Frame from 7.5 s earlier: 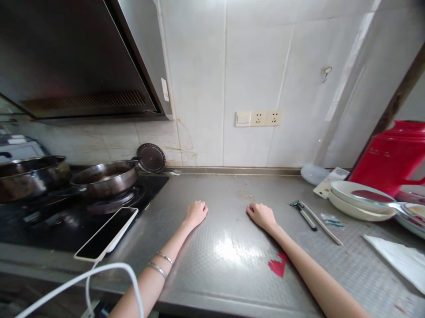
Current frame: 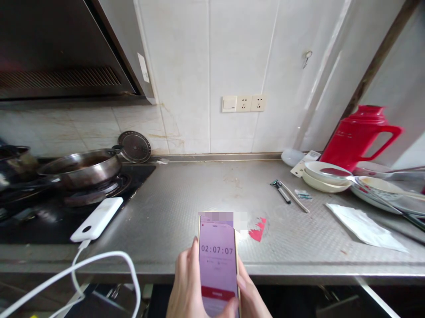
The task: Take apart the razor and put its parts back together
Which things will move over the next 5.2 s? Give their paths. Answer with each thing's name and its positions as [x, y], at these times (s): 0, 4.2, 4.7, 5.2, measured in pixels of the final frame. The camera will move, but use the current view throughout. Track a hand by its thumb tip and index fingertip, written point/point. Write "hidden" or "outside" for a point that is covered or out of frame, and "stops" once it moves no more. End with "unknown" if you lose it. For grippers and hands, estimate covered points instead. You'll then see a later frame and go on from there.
smartphone in cream case: [218, 267] hidden [90, 220] [90, 220]
right hand: [237, 272]/[218, 247] [249, 191]/[244, 188] [284, 185]/[281, 185] [283, 194]/[283, 196]

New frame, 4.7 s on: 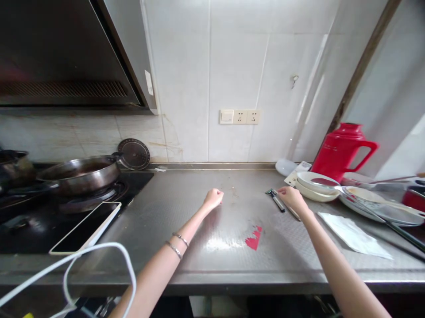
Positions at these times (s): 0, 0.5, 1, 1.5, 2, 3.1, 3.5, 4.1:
black and silver razor: [276, 201] [275, 197] [217, 187] [204, 198] stops
white toothbrush: [291, 209] [291, 209] [291, 209] [291, 209] [287, 204] [228, 198] [214, 201] [215, 201]
left hand: [221, 195]/[223, 199] [213, 192]/[216, 196] [222, 188]/[220, 196] [206, 197]/[205, 199] [208, 198]/[204, 198] [206, 195]/[204, 198] [207, 197]/[203, 198] [210, 197]/[205, 199]
right hand: [278, 194]/[276, 194] [278, 203]/[278, 205] [224, 194]/[223, 197] [234, 197]/[234, 203] [290, 206]/[289, 208] [231, 202]/[229, 205] [215, 205]/[214, 205] [215, 202]/[217, 202]

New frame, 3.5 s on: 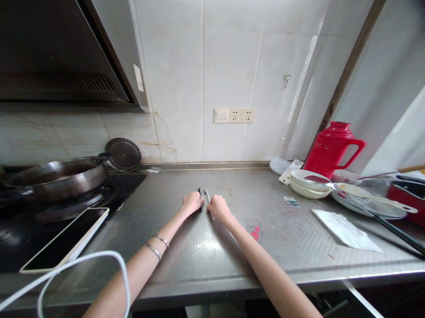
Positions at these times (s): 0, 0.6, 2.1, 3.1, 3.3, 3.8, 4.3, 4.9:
razor cartridge in clear case: [292, 201] [292, 201] [251, 192] [218, 196] stops
left hand: [202, 198]/[199, 200] [205, 198]/[201, 201] [230, 202]/[228, 190] [220, 203]/[215, 197] [220, 203]/[214, 198] [218, 204]/[213, 195] [194, 191]/[195, 193] [185, 193]/[184, 198]
right hand: [211, 206]/[210, 206] [211, 203]/[213, 203] [258, 199]/[246, 182] [234, 202]/[228, 186] [234, 200]/[228, 186] [224, 202]/[217, 187] [222, 201]/[216, 187] [238, 191]/[241, 198]

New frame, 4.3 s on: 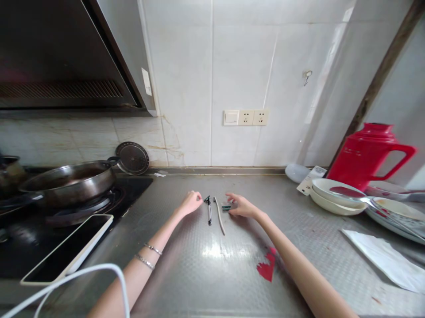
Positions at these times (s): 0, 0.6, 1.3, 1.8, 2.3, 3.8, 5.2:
black and silver razor: [209, 210] [209, 210] [208, 209] [199, 198] [199, 198] [203, 189] [196, 189]
left hand: [201, 199]/[201, 201] [191, 200]/[190, 205] [215, 207]/[207, 211] [202, 192]/[205, 197] [200, 192]/[203, 199] [207, 189]/[207, 200] [203, 188]/[206, 192]
right hand: [231, 212]/[225, 195] [250, 201]/[252, 208] [250, 201]/[252, 208] [250, 201]/[252, 208] [250, 201]/[253, 208] [210, 184]/[209, 189] [210, 192]/[211, 193]

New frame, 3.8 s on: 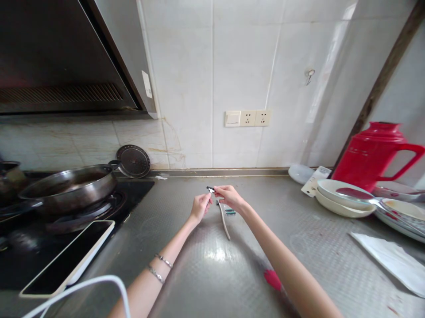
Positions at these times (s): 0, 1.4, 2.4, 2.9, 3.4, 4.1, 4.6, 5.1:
black and silver razor: [208, 195] [204, 194] [213, 205] stops
white toothbrush: [224, 220] [224, 220] [243, 194] [237, 195] [233, 199] [237, 196] [233, 198] [234, 199]
left hand: [211, 193]/[211, 203] [206, 191]/[209, 196] [221, 205]/[218, 205] stops
right hand: [213, 187]/[212, 193] [213, 195]/[214, 196] [249, 199]/[238, 191] [247, 200]/[234, 192] [242, 202]/[231, 195] stops

